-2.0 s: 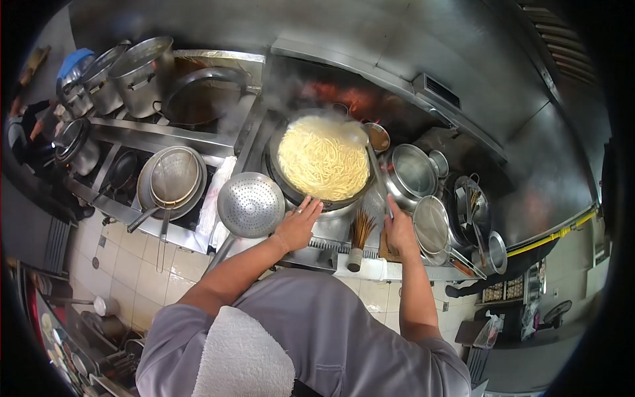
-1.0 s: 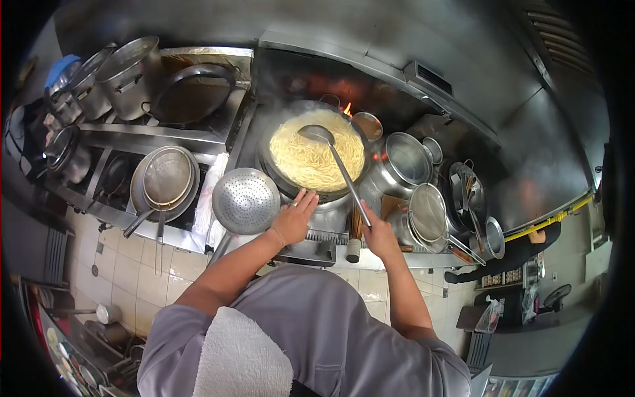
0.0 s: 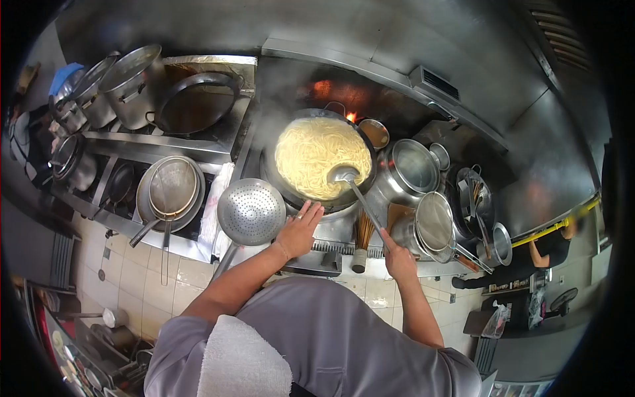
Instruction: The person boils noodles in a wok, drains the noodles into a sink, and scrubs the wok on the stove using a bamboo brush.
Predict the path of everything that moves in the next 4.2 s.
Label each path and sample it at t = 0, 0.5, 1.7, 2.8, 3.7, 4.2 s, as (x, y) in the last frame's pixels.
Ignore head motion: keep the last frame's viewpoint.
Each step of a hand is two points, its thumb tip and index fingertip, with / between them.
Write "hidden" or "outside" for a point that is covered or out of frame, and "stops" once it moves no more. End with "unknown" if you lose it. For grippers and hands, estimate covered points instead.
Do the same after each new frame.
long steel ladle with wooden handle: (361, 199) (354, 179) (355, 192) (349, 185) (339, 162) (341, 164)
left hand: (310, 235)/(321, 210) (311, 236)/(324, 211) (331, 210)/(323, 213) (359, 258)/(359, 257) (299, 197)/(316, 179) (292, 187)/(311, 165)
right hand: (391, 254)/(385, 229) (377, 227)/(372, 205) (383, 265)/(382, 235) (368, 237)/(365, 215) (336, 202)/(336, 186) (335, 217)/(340, 192)

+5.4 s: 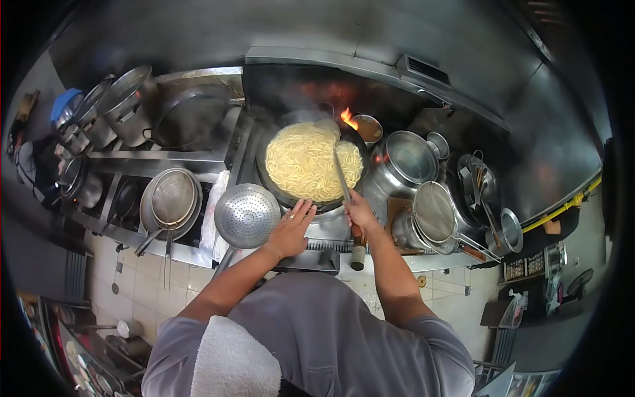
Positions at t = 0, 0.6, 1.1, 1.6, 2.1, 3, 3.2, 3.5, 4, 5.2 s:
long steel ladle with wooden handle: (340, 176) (353, 166) (350, 190) (344, 181) (374, 162) (338, 178) (355, 172) (360, 181) (340, 178) (340, 185)
left hand: (305, 237)/(314, 207) (316, 235)/(324, 207) (339, 244)/(332, 245) outside (358, 327)/(334, 315) (309, 229)/(317, 206) (310, 228)/(319, 205) (309, 228)/(317, 207) (310, 229)/(317, 208) (295, 229)/(299, 197)
right hand: (343, 203)/(344, 190) (379, 222)/(378, 197) (354, 216)/(356, 203) (360, 228)/(361, 206) (394, 228)/(399, 202) (358, 223)/(359, 199) (380, 226)/(379, 201) (367, 217)/(372, 196) (347, 218)/(350, 198) (361, 201)/(363, 196)

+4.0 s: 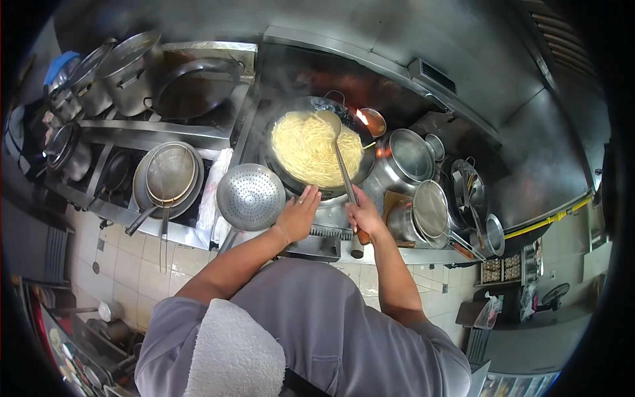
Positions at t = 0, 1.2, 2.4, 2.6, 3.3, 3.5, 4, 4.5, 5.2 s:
left hand: (308, 215)/(317, 194) (293, 214)/(300, 181) (298, 228)/(301, 196) (300, 225)/(301, 193) (302, 225)/(303, 193) (303, 225)/(304, 195) (305, 227)/(307, 197) (309, 221)/(312, 195) (304, 216)/(311, 193)
right hand: (347, 206)/(349, 187) (357, 191)/(358, 186) (367, 198)/(370, 193) (365, 197)/(366, 190) (367, 184)/(366, 179) (365, 183)/(365, 176) (370, 136)/(378, 125) (347, 221)/(354, 197) (343, 186)/(340, 177)

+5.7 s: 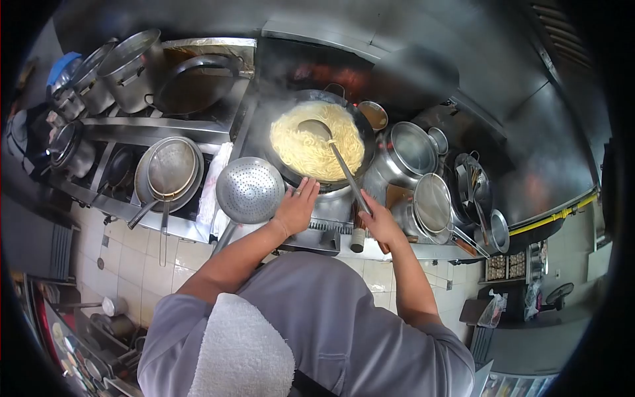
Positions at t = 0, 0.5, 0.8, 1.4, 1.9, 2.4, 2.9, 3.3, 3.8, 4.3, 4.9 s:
long steel ladle with wooden handle: (343, 165) (357, 186) (358, 172) (331, 159) (327, 175) (341, 182) (393, 169) (401, 155) (383, 193) (373, 215) (347, 226)
left hand: (305, 208)/(315, 185) (304, 207)/(314, 184) (304, 208)/(313, 185) (302, 206)/(310, 183) (298, 210)/(307, 182) (303, 207)/(310, 179) (293, 210)/(301, 181) (295, 208)/(303, 178) (293, 201)/(297, 170) (305, 194)/(310, 173) (295, 162)/(290, 157)
right hand: (361, 215)/(363, 191) (382, 237)/(380, 213) (381, 219)/(377, 196) (341, 201)/(344, 178) (348, 222)/(346, 197) (361, 237)/(364, 211) (385, 179)/(393, 174) (398, 170)/(400, 171) (378, 231)/(389, 214) (365, 241)/(372, 229) (285, 330)/(293, 322)

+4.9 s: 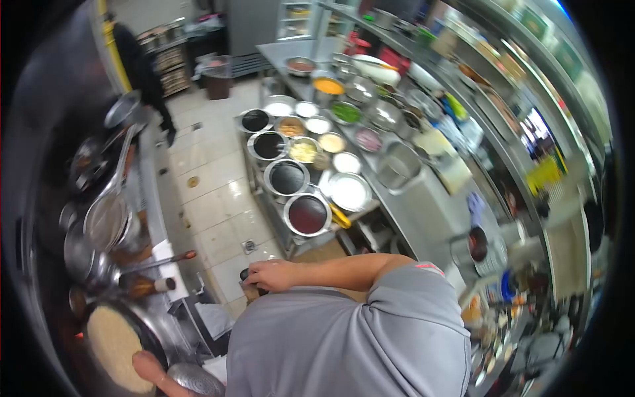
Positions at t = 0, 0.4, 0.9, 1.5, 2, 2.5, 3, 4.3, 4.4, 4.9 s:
left hand: (141, 352)/(143, 357) (155, 310)/(152, 313) (306, 288)/(298, 289) (323, 289)/(316, 292) (298, 305)/(294, 306) (274, 319)/(269, 321) (259, 317)/(253, 318) (268, 308)/(264, 309) (273, 310)/(269, 311) (288, 313)/(283, 314)
right hand: (261, 286)/(249, 284) (333, 270)/(326, 263) (428, 246)/(424, 244) (445, 257)/(455, 247) (473, 209)/(479, 219) (538, 298)/(547, 309) (390, 280)/(386, 268) (385, 282)/(386, 283) (388, 287)/(389, 288) (410, 253)/(405, 252)

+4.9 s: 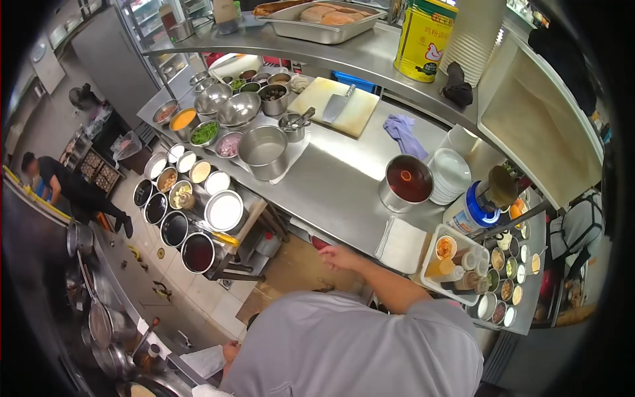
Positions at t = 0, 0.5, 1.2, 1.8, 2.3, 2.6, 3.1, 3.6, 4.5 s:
left hand: (240, 343)/(238, 344) (245, 346)/(245, 343) (265, 370)/(265, 371) (231, 356)/(232, 357) (142, 313)/(139, 307) (137, 309)/(139, 309) (87, 257)/(90, 259) (48, 163)/(48, 164) (71, 163)/(73, 163)
right hand: (324, 258)/(320, 258) (388, 226)/(383, 234) (353, 283)/(357, 281) (227, 300)/(225, 300) (127, 292)/(126, 291) (121, 263)/(121, 264) (107, 205)/(108, 206) (87, 171)/(87, 172) (102, 132)/(105, 131)

